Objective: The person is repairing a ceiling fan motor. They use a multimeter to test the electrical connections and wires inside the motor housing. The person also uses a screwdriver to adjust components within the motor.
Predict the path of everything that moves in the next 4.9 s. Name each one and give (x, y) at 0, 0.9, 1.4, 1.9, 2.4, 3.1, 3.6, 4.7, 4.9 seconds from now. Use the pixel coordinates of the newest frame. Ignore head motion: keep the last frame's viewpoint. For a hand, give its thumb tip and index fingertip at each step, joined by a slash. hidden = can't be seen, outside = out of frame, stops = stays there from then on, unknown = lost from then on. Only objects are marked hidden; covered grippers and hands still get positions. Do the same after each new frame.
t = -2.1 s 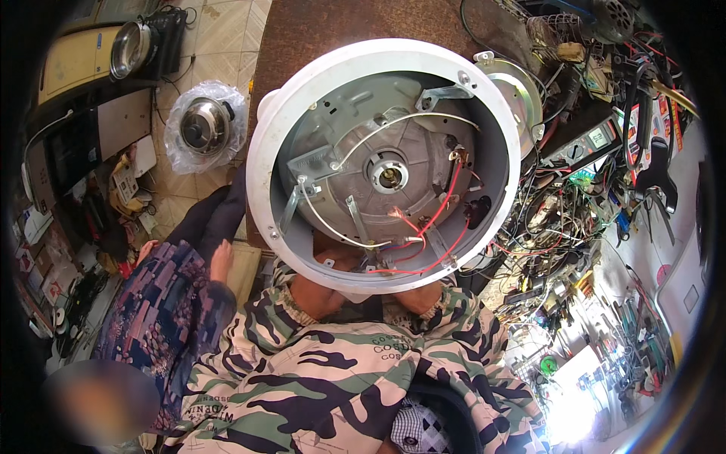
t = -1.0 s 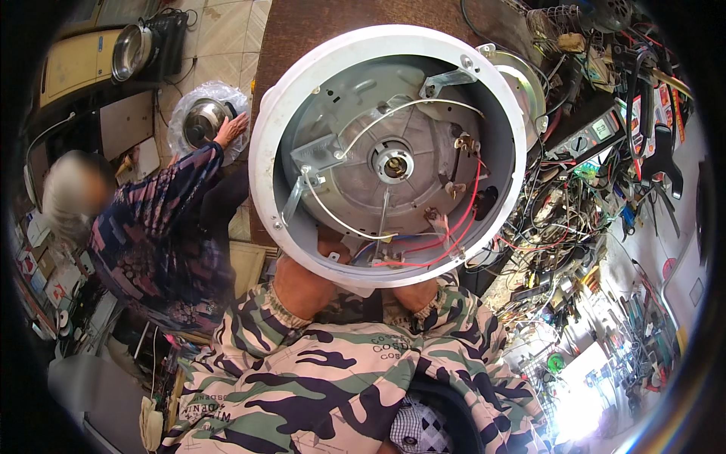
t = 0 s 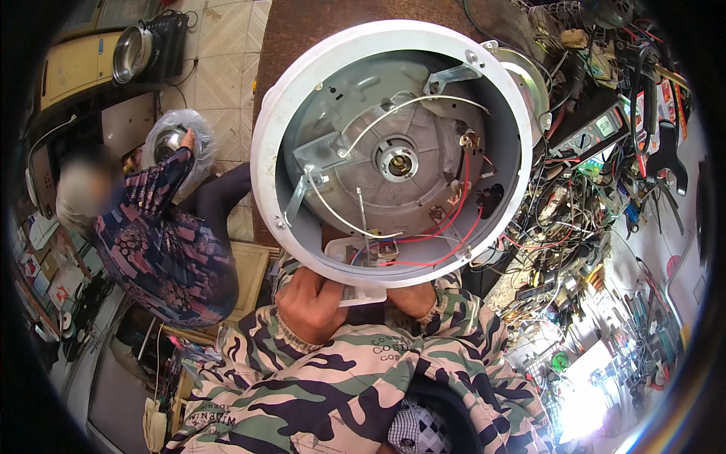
white rice cooker housing: (391, 154) (391, 151) (388, 153) (387, 152) (384, 152) (355, 144) (353, 139) (382, 142) (378, 146)
white plastic switch panel: (356, 270) (343, 269) (345, 270) (339, 266) (349, 261) (334, 246) (328, 247) (349, 240) (349, 243)
left hand: (339, 293)/(340, 266) (323, 277)/(329, 256) (325, 275)/(335, 257) (312, 270)/(328, 250) (328, 249)/(325, 229) (314, 269)/(309, 234) (317, 271)/(308, 219) (344, 259)/(345, 217) (345, 265)/(336, 211)
right hand: (371, 284)/(363, 266) (353, 278)/(348, 254) (360, 277)/(363, 254) (364, 276)/(365, 256) (384, 260)/(386, 247) (382, 267)/(392, 252) (374, 265)/(398, 248) (380, 263)/(387, 227) (381, 267)/(384, 235)

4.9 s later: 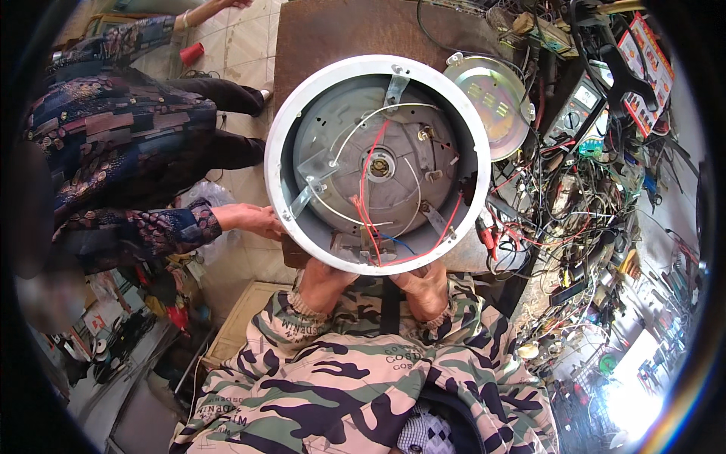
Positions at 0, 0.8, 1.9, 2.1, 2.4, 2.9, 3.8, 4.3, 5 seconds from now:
white plastic switch panel: (361, 254) (359, 257) (366, 240) hidden hidden hidden hidden hidden hidden
left hand: (357, 274)/(350, 230) (354, 277)/(348, 251) (355, 254)/(324, 226) (351, 244)/(309, 223) (352, 245)/(335, 226) (350, 244)/(340, 231) (364, 251)/(345, 215) (375, 251)/(355, 219) (374, 232)/(372, 212)
right hand: (390, 273)/(393, 245) (388, 275)/(387, 252) (388, 258)/(394, 237) (389, 251)/(405, 234) (395, 260)/(410, 257) (395, 255)/(403, 244) (409, 245)/(415, 229) (393, 232)/(399, 211) (395, 255)/(394, 237)

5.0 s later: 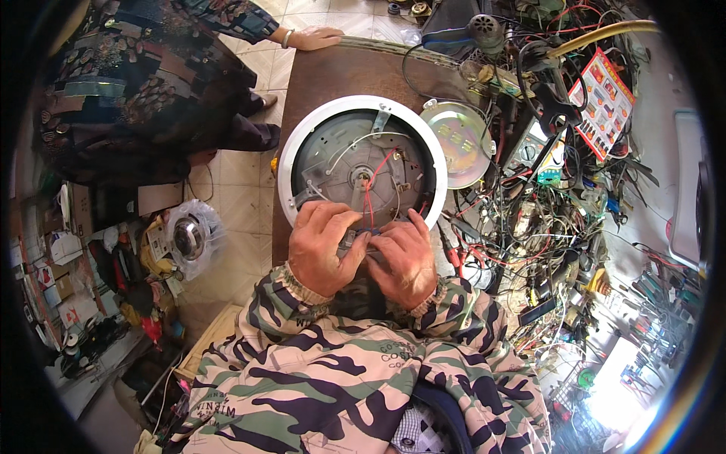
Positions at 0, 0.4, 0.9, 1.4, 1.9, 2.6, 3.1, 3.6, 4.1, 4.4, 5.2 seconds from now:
left hand: (356, 235)/(355, 217) (319, 214)/(324, 193) (337, 214)/(342, 198) (340, 204)/(348, 189) (333, 229)/(341, 217) (336, 238)/(340, 230) (336, 240)/(343, 230) (337, 241)/(343, 231) (336, 240)/(343, 225) (345, 250)/(351, 226) (347, 246)/(351, 231)
right hand: (371, 259)/(371, 242) (373, 262)/(375, 252) (376, 266)/(377, 255) (375, 265)/(377, 255) (376, 264)/(377, 253) (374, 282)/(377, 261) (390, 258)/(384, 242) (378, 249)/(375, 239) (394, 253)/(395, 242) (374, 250)/(381, 233) (386, 241)/(384, 222)

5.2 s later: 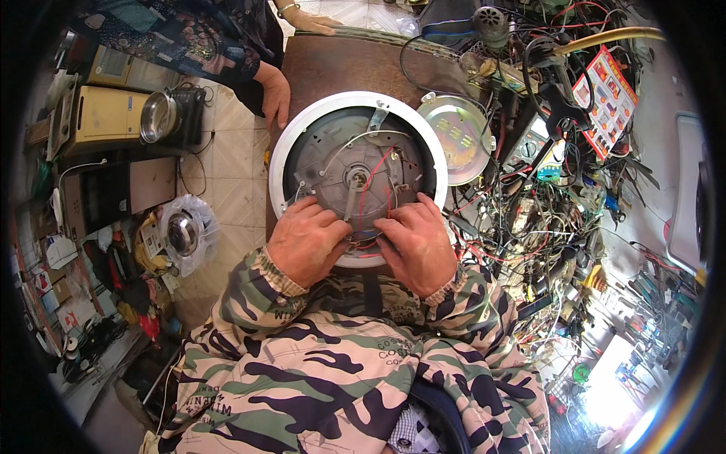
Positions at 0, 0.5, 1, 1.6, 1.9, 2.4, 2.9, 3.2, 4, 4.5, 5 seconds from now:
white rice cooker housing: (358, 178) (359, 178) (358, 178) (358, 179) (358, 179) (358, 178) (357, 178) (358, 177) (356, 175) (357, 176) (369, 165)
left hand: (343, 247)/(347, 232) (343, 247)/(347, 232) (341, 247)/(347, 231) (332, 243)/(342, 228) (325, 246)/(339, 230) (331, 244)/(341, 227) (341, 242)/(340, 230) (338, 238)/(336, 231) (335, 233)/(335, 225) (258, 204)/(265, 200) (303, 203)/(318, 198)
right hand: (383, 242)/(382, 223) (385, 240)/(389, 229) (384, 240)/(388, 224) (371, 253)/(368, 246) (366, 247)/(367, 241) (365, 246)/(364, 239) (364, 246)/(366, 240) (403, 287)/(409, 275) (428, 213)/(428, 205) (333, 267)/(348, 231) (329, 253)/(350, 241)

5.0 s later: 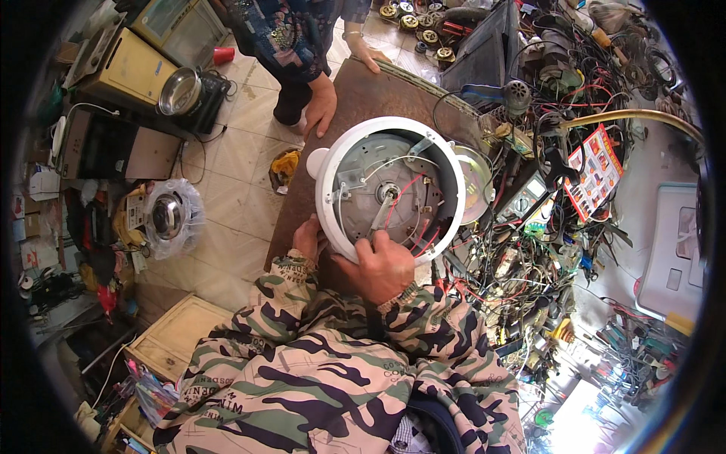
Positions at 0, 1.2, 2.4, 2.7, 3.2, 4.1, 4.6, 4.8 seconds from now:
white rice cooker housing: (389, 191) (401, 188) (409, 215) (406, 214) (412, 225) (412, 223) (395, 229) (394, 228)
left hand: (316, 213)/(327, 213) (423, 227)/(417, 205) (444, 277)/(446, 265) (442, 280)/(447, 266) (410, 309)/(421, 284) (390, 299)/(396, 286) (386, 308)/(397, 295) (386, 312)/(398, 296)
right hand: (341, 260)/(365, 252) (461, 238)/(439, 215) unknown

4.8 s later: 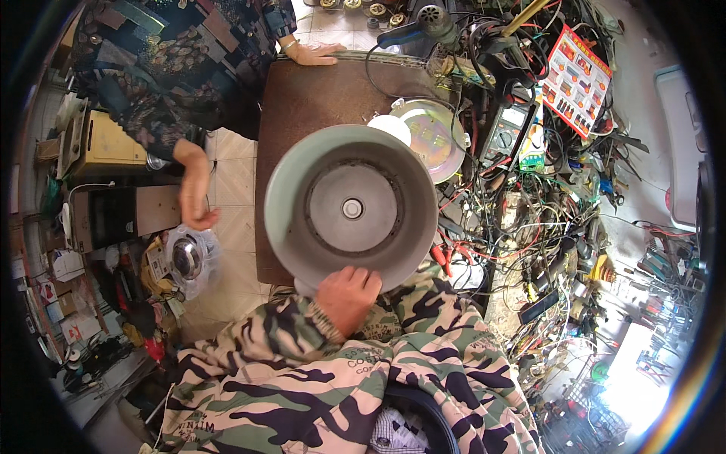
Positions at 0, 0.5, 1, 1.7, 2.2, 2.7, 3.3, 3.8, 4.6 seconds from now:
white rice cooker housing: (351, 209) (352, 208) (346, 205) (324, 193) (300, 224) (304, 217) (340, 217) (333, 217) (333, 219)
white plastic switch panel: hidden hidden hidden (388, 205) (262, 234) hidden hidden hidden hidden
left hand: (366, 297)/(373, 278) (368, 293)/(380, 272) (372, 293)/(379, 271) (308, 281)/(306, 263) (229, 281)/(242, 260) (251, 277)/(259, 259) (327, 284)/(329, 270) (270, 276)/(271, 269) (301, 297)/(313, 285)

